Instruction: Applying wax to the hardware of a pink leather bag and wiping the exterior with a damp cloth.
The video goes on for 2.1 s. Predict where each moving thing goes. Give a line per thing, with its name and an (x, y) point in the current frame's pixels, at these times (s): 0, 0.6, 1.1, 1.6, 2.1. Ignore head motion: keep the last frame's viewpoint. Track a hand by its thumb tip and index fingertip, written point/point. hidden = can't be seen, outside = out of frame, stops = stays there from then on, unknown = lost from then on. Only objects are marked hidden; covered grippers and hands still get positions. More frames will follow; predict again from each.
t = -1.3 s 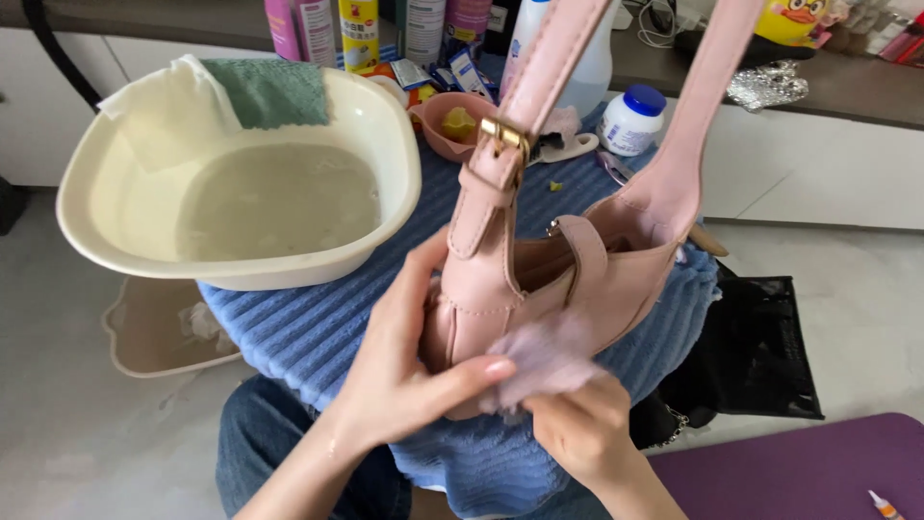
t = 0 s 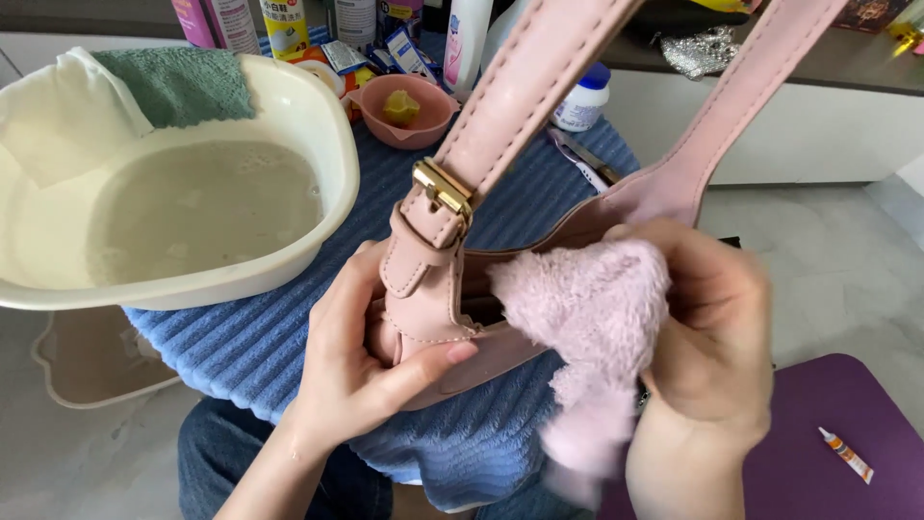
pink leather handbag: (505, 311) (500, 302) (507, 297) (507, 285) (491, 317)
fluffy pink and gray cloth: (592, 332) (609, 280) (610, 279) (848, 236) (558, 260)
left hand: (467, 354)/(425, 251) (456, 347)/(411, 244) (456, 344)/(413, 244) (447, 339)/(405, 243) (465, 357)/(421, 253)
right hand: (623, 309)/(609, 250) (654, 308)/(646, 247) (669, 204)/(655, 239) outside/(813, 138) (536, 270)/(542, 199)

